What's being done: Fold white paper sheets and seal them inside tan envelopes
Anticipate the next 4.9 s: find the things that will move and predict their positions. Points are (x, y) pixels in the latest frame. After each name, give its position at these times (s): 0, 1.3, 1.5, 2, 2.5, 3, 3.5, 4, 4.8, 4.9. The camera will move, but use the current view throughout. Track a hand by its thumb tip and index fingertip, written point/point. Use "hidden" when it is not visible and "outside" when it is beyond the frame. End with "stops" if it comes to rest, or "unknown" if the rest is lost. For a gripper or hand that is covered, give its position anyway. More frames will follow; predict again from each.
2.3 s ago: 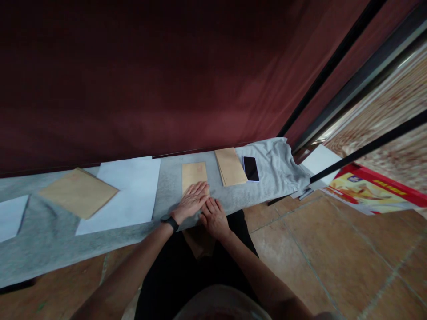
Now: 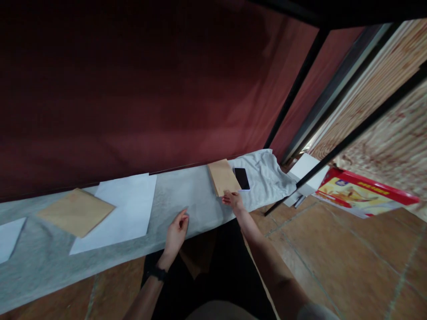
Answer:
white paper sheet: (123, 208) (124, 210) (125, 210) (179, 199) (185, 198) stops
left hand: (188, 219)/(188, 211) (147, 228)/(144, 228) (146, 227)/(146, 227) (196, 214)/(198, 211) (195, 216)/(191, 207) (188, 211)/(185, 201) (183, 209)/(178, 199) (173, 210)/(165, 201) (177, 184)/(172, 177) (175, 184)/(169, 177)
right hand: (223, 188)/(225, 196) (221, 197)/(220, 201) (221, 197)/(220, 201) (217, 198)/(213, 202) (207, 202)/(202, 199) (198, 200)/(196, 193) (189, 206)/(192, 195) (196, 204)/(201, 193) (187, 182)/(189, 175) (189, 179)/(192, 173)

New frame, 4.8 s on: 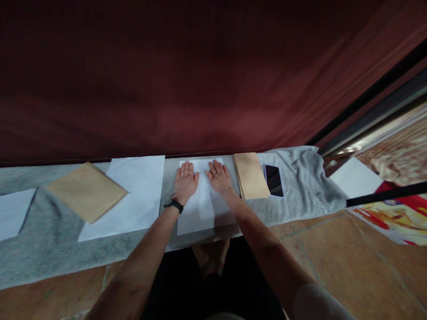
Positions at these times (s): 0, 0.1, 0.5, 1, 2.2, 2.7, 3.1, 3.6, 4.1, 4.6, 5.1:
white paper sheet: (205, 193) (205, 193) (205, 193) (205, 193) (205, 193) (205, 193) (205, 193) (205, 193) (205, 195) (205, 214) (203, 202)
left hand: (197, 174)/(190, 164) (194, 173)/(187, 164) (194, 170)/(190, 162) (196, 170)/(191, 161) (192, 222)/(185, 206) (198, 231)/(196, 213) (207, 237)/(204, 219) (187, 236)/(194, 222) (182, 239)/(193, 226) (187, 269)/(196, 260) (179, 230)/(177, 217)
right hand: (208, 173)/(210, 164) (211, 170)/(214, 162) (205, 169)/(206, 162) (208, 168)/(213, 160) (218, 216)/(221, 200) (223, 224)/(224, 208) (221, 235)/(220, 217) (232, 232)/(229, 216) (235, 231)/(232, 215) (238, 228)/(239, 210) (231, 215)/(228, 211)

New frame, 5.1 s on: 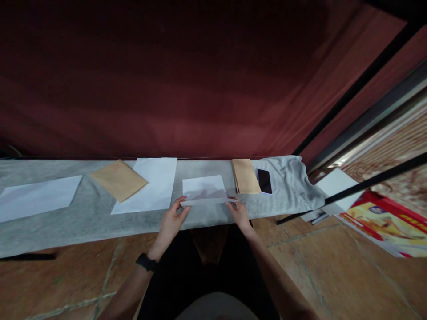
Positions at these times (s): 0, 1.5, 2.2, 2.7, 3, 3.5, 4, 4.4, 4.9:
left hand: (188, 207)/(186, 199) (205, 204)/(206, 192) (198, 203)/(192, 191) (201, 198)/(199, 187) (205, 196)/(202, 185) (201, 196)/(201, 187) (204, 188)/(203, 179) (199, 187)/(194, 179) (199, 188)/(197, 179)
right hand: (228, 203)/(226, 201) (206, 199)/(205, 190) (215, 203)/(220, 191) (218, 203)/(224, 191) (218, 200)/(223, 190) (202, 190)/(203, 183) (207, 188)/(208, 181) (208, 188)/(210, 180) (200, 187)/(200, 180)

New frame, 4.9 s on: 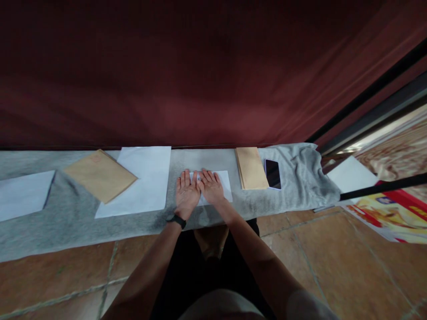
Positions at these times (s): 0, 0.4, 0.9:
left hand: (197, 183)/(195, 172) (198, 183)/(192, 172) (195, 182)/(185, 173)
right hand: (199, 182)/(198, 173) (208, 181)/(211, 171) (215, 184)/(221, 173)

